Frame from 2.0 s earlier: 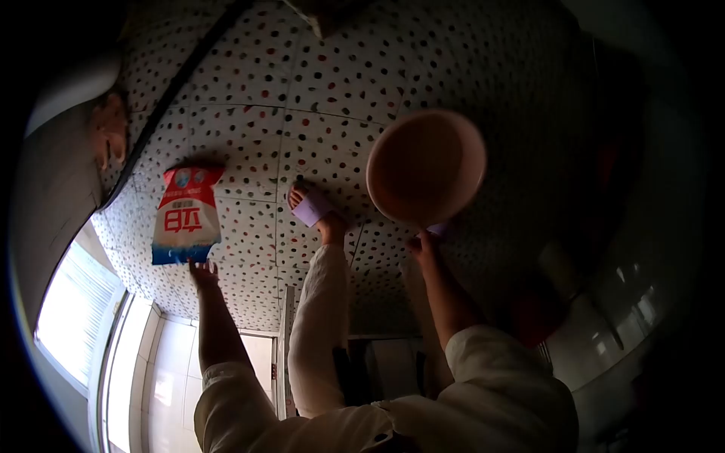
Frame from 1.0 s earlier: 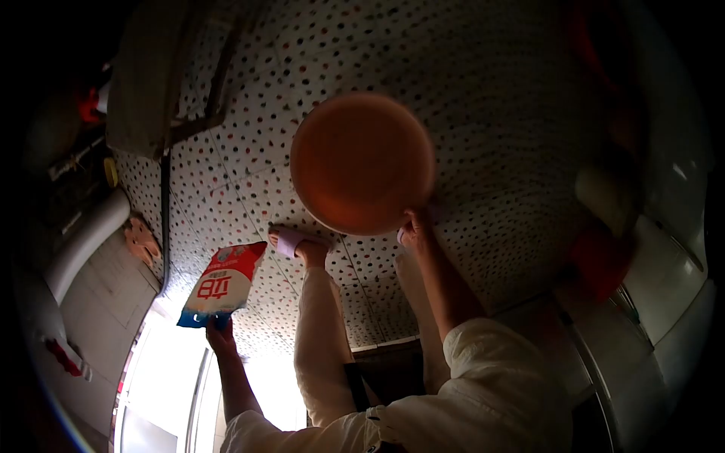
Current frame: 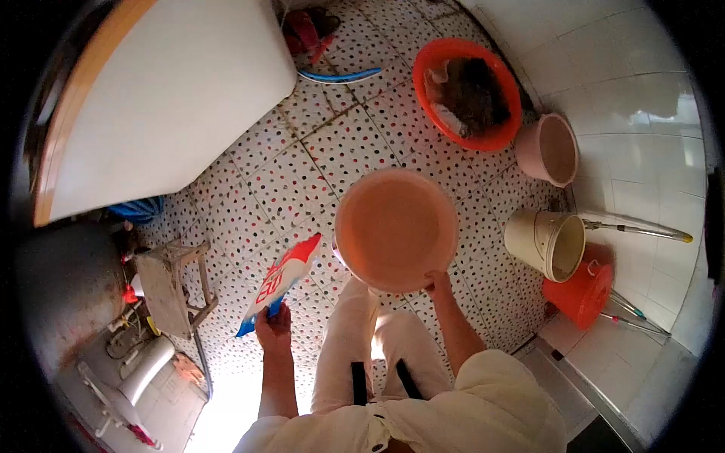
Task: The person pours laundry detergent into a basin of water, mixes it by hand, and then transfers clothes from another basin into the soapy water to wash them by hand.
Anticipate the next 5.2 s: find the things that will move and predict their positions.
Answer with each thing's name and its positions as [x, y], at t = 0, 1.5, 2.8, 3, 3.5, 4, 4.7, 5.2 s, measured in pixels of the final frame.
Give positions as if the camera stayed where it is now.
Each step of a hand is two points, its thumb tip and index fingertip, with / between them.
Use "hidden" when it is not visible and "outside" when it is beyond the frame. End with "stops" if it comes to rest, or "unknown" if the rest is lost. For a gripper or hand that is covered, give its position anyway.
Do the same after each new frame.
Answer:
shallow pink basin: [397, 230] [371, 99] [378, 106] stops
laundry detergent bag: [280, 282] [313, 109] [358, 59] [360, 48] [328, 70] [314, 99] [314, 113] [322, 110]
left hand: [264, 308]/[268, 300] [293, 108]/[300, 106] [323, 96]/[321, 96] [339, 104]/[321, 87] [319, 113]/[303, 104] [297, 133]/[285, 125] [319, 115]/[309, 121] [326, 116]/[316, 119]
right hand: [430, 271]/[432, 265] [402, 112]/[404, 112] [408, 62]/[398, 57] [415, 57]/[404, 53] [389, 74]/[377, 74] [365, 96]/[357, 94] [343, 129]/[327, 126] [347, 132]/[333, 129]

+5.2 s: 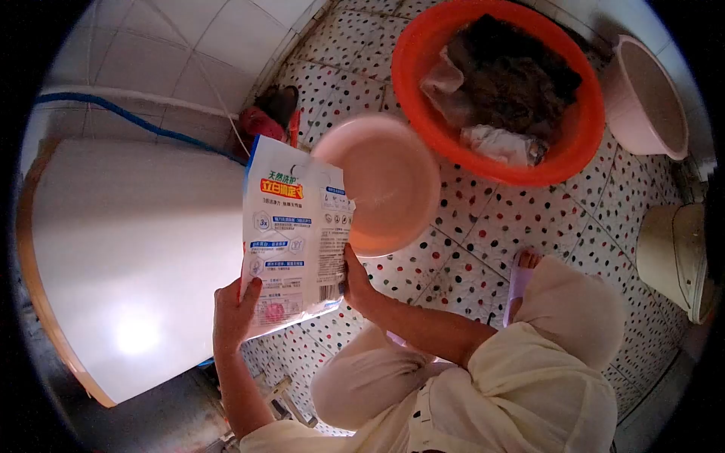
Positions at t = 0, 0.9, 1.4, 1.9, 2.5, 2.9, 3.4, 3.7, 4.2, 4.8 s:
laundry detergent bag: [293, 234] [288, 242] [282, 236] [281, 236] [280, 235] [280, 236] [274, 236] stops
left hand: [256, 278]/[256, 281] [252, 271]/[256, 277] [248, 279]/[249, 285] [248, 285]/[244, 297] [244, 283]/[239, 296] [243, 283]/[239, 293] [238, 283]/[236, 293] [236, 285]/[234, 295] [232, 286]/[232, 296] [233, 292]/[231, 303]
right hand: [348, 247]/[328, 249] [336, 239]/[324, 242] [339, 228]/[325, 232] [332, 209]/[322, 211] [338, 202]/[328, 201] [336, 204]/[327, 201] [335, 204]/[325, 200] [340, 202]/[327, 200] [330, 208]/[313, 209] [338, 204]/[321, 203]

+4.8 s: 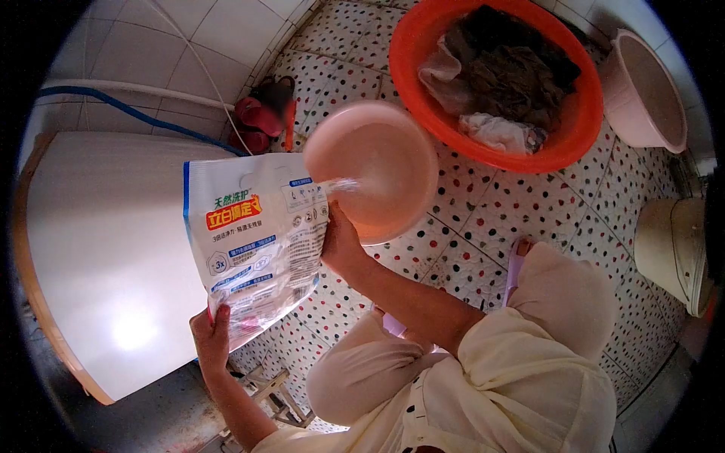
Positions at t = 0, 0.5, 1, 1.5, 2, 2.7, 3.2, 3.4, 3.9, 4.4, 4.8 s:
laundry detergent bag: [257, 243] [254, 244] [255, 244] [259, 242] [257, 242] [254, 248] [257, 240] [261, 242] [249, 254] [237, 319] [246, 362]
left hand: [225, 302]/[224, 313] [224, 304]/[224, 313] [233, 302]/[238, 304] [244, 289]/[249, 285] [248, 282]/[249, 273] [239, 292]/[226, 281] [214, 239]/[204, 221] [221, 226]/[217, 236] [200, 252]/[199, 264] [194, 310]/[197, 319] [209, 358]/[212, 366]
right hand: [328, 202]/[309, 202] [329, 200]/[310, 201] [311, 205]/[300, 200] [299, 202]/[292, 195] [299, 187]/[293, 183] [281, 187]/[279, 189] [267, 197]/[268, 199] [268, 196]/[269, 195] [363, 126]/[355, 125] [362, 133]/[357, 133] [360, 136]/[356, 136]

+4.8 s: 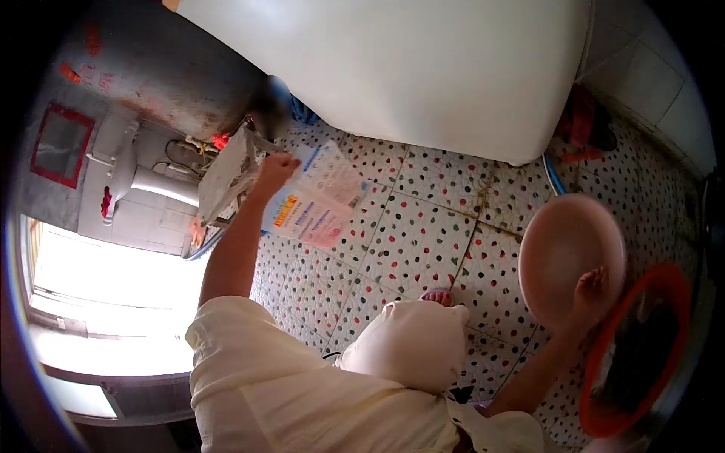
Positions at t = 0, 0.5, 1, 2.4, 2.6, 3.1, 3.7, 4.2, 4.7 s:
laundry detergent bag: [316, 197] [304, 205] stops
left hand: [299, 162]/[290, 168] [289, 172]/[289, 174] [546, 235]/[556, 215] [536, 269]/[541, 255] [533, 283]/[539, 263] [528, 302]/[535, 275] [548, 294]/[544, 274] [551, 286]/[544, 273] [547, 286]/[546, 274]
right hand: [609, 278]/[606, 266] [575, 269]/[578, 264] [554, 256]/[562, 253] [598, 275]/[602, 267] [607, 270]/[609, 261] [575, 270]/[579, 261] [583, 262]/[586, 253] [578, 259]/[582, 250] [583, 292]/[585, 283]

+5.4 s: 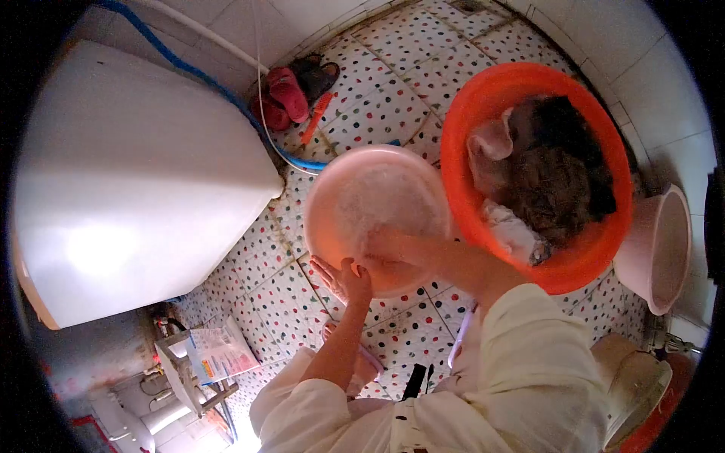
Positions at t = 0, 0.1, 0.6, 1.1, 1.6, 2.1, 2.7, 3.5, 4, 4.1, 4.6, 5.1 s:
white garment: [514, 232] [514, 232] [514, 232] [514, 232] [514, 232] [514, 232] [520, 228] [503, 206] [525, 197] [531, 189] [545, 191] [540, 152]
left hand: [357, 267]/[350, 260] [357, 267]/[351, 261] [359, 268]/[352, 261] [362, 268]/[353, 260] [369, 270]/[366, 272] [368, 274]/[364, 276] [466, 234]/[471, 225] [483, 199]/[496, 194] [497, 183]/[505, 178] [500, 178]/[504, 182] [524, 149]/[505, 141] [582, 156]/[571, 137]
right hand: [375, 237]/[374, 230] [375, 228]/[373, 222] [377, 225]/[376, 218] [390, 258]/[388, 254] [384, 245]/[380, 237] [413, 230]/[400, 222] [493, 227]/[493, 211] [481, 233]/[495, 217] [560, 192]/[569, 192] [572, 194]/[585, 191] [596, 193]/[611, 181] [520, 208]/[547, 154]

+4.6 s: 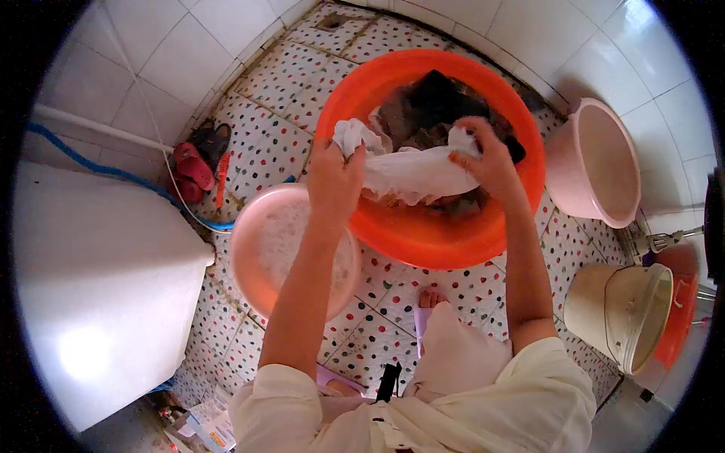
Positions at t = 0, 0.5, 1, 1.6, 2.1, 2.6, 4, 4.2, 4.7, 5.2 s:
white garment: [408, 170] [382, 137] [404, 145] [388, 189] [387, 184] [414, 200] [415, 202] [420, 206] [424, 211] [426, 184]
left hand: [359, 143]/[345, 144] [371, 124]/[369, 112] [341, 173]/[348, 174] [367, 171]/[383, 166] [346, 179]/[363, 164] [375, 183]/[403, 173] [405, 197]/[396, 190] [429, 213]/[419, 188] [403, 198]/[397, 185] [434, 178]/[401, 152]
right hand: [458, 147]/[472, 127] [395, 196]/[403, 135] [450, 112]/[444, 107] [422, 160]/[405, 157] [441, 177]/[408, 164] [435, 166]/[423, 155] [425, 178]/[418, 170] [425, 191]/[410, 168] [420, 197]/[415, 192] [458, 156]/[443, 161]

